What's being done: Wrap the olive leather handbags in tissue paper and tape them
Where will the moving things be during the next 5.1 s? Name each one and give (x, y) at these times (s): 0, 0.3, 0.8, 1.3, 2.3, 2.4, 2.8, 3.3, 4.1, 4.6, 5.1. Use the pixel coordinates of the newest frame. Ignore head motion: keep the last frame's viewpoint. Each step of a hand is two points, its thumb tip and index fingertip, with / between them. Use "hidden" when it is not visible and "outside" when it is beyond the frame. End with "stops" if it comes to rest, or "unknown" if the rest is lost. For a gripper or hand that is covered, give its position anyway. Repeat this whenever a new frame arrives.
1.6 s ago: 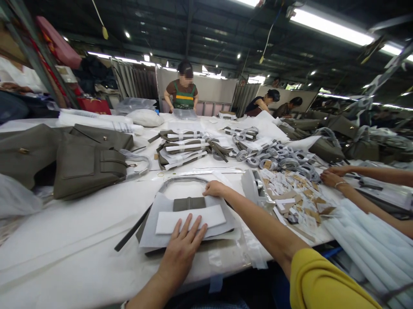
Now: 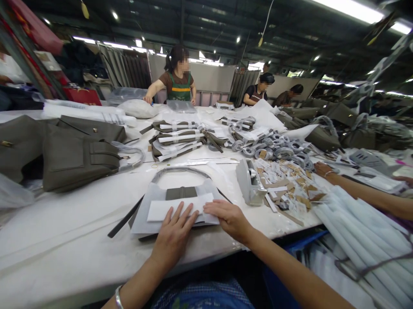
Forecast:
left hand: (187, 226)/(198, 212) (186, 227)/(200, 211) (189, 226)/(204, 213) (190, 228)/(204, 212) (207, 223)/(207, 211) stops
right hand: (216, 212)/(203, 211) (215, 228)/(203, 224) (220, 242)/(204, 223) (210, 222)/(204, 220) (211, 222)/(204, 218) (211, 224)/(204, 219) (196, 193)/(194, 188) (204, 201)/(200, 198) (210, 236)/(207, 237) (211, 246)/(210, 243) (210, 235)/(206, 233)

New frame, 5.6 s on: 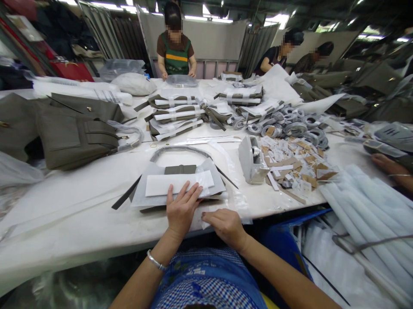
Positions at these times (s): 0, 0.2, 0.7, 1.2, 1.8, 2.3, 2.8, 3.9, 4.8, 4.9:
piece of clear tape: hidden hidden hidden hidden hidden (257, 157) (265, 176) (239, 201) (203, 184) (204, 184)
right hand: (209, 218)/(202, 219) (213, 228)/(204, 230) (205, 186)/(202, 187) (201, 183)/(204, 182) (267, 159)/(265, 158) (261, 151)/(259, 155) (270, 176)/(269, 176) (244, 202)/(239, 203) (201, 189)/(205, 183) (202, 187)/(204, 179)

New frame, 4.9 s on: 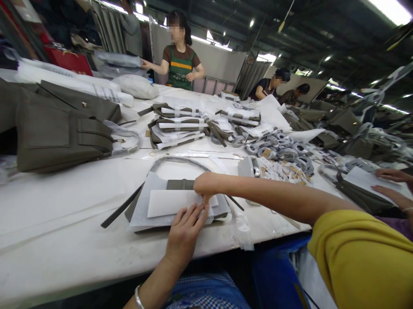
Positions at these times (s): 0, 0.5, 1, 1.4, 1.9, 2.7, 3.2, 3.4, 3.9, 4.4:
olive leather handbag with tissue and foam padding: (181, 201) (181, 201) (181, 201) (181, 201) (185, 196) (173, 183) (173, 187) (172, 185) (170, 183) (169, 179)
white tissue paper strip: (208, 205) (209, 204) (214, 203) (216, 208) (218, 199) (204, 176) (207, 175) (205, 174) (198, 169) (195, 170)
white tissue paper strip: hidden hidden hidden hidden hidden (240, 191) (233, 193) (234, 192) (213, 223) (191, 235)
piece of clear tape: (207, 203) (204, 193) (206, 199) (205, 200) hidden hidden hidden hidden hidden hidden
left hand: (200, 220)/(208, 209) (202, 223)/(210, 213) (203, 224)/(212, 214) (199, 231)/(213, 222) (165, 217)/(177, 204) (163, 212)/(166, 196) (162, 210)/(164, 195) (161, 210)/(163, 194) (159, 209)/(158, 193) (157, 208)/(157, 194)
right hand: (205, 206)/(207, 197) (201, 188)/(206, 181) (202, 205)/(194, 181) (204, 191)/(199, 183) (218, 212)/(206, 203) (195, 219)/(196, 209) (239, 205)/(236, 203) (236, 199)/(232, 196) (205, 241)/(199, 242) (207, 221)/(203, 212)

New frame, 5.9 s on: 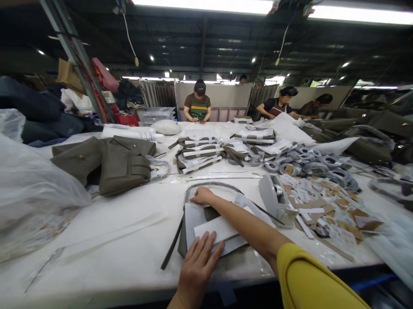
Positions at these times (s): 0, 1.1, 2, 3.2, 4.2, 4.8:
white tissue paper strip: (194, 210) (209, 240) (203, 227) (212, 246) (208, 240) (208, 235)
left hand: (213, 256)/(224, 243) (212, 256)/(210, 242) (199, 257)/(213, 238) (200, 259)/(215, 239) (200, 258)/(214, 238) (205, 254)/(215, 239)
right hand: (189, 197)/(193, 197) (215, 246)/(206, 247) (197, 217)/(197, 220) (224, 305)/(215, 307) (219, 260)/(213, 260) (224, 272)/(216, 267)

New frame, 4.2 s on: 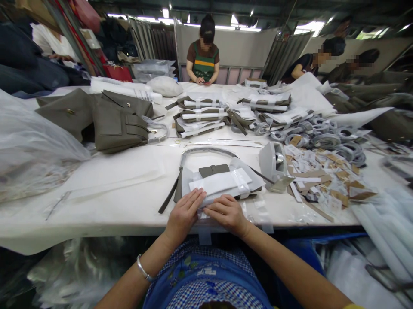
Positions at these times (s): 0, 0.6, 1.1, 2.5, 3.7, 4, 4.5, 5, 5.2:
piece of clear tape: hidden hidden hidden hidden (288, 173) (286, 185) (232, 192) (196, 191) (197, 192)
left hand: (193, 208)/(206, 194) (197, 205)/(207, 194) (197, 206)/(207, 194) (196, 206)/(202, 196) (197, 206)/(202, 192) (198, 206)/(202, 192) (194, 205)/(201, 194) (191, 205)/(198, 193) (190, 204)/(196, 195)
right hand: (208, 210)/(204, 210) (213, 219)/(206, 215) (206, 234)/(200, 232) (200, 188)/(203, 183) (302, 167)/(298, 171) (289, 183)/(289, 186) (236, 192)/(234, 194) (202, 195)/(200, 194) (201, 195)/(201, 193)

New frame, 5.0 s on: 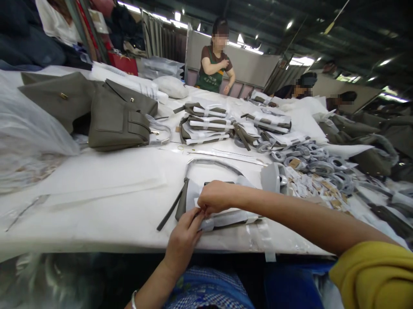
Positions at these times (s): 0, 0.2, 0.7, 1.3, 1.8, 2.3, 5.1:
white tissue paper strip: (250, 215) (250, 215) (250, 215) (250, 215) (250, 215) (255, 206) hidden
piece of clear tape: (203, 209) (203, 210) (203, 208) (204, 192) (203, 203) hidden hidden
left hand: (195, 225)/(205, 212) (195, 224)/(203, 215) (195, 225)/(206, 215) (194, 225)/(207, 214) (200, 228)/(211, 219) (182, 211)/(183, 198) unknown
right hand: (208, 214)/(206, 213) (207, 214)/(207, 212) (202, 209)/(203, 201) (200, 181)/(200, 179) (198, 203)/(194, 182) (247, 190)/(248, 181) (333, 191)/(337, 189)

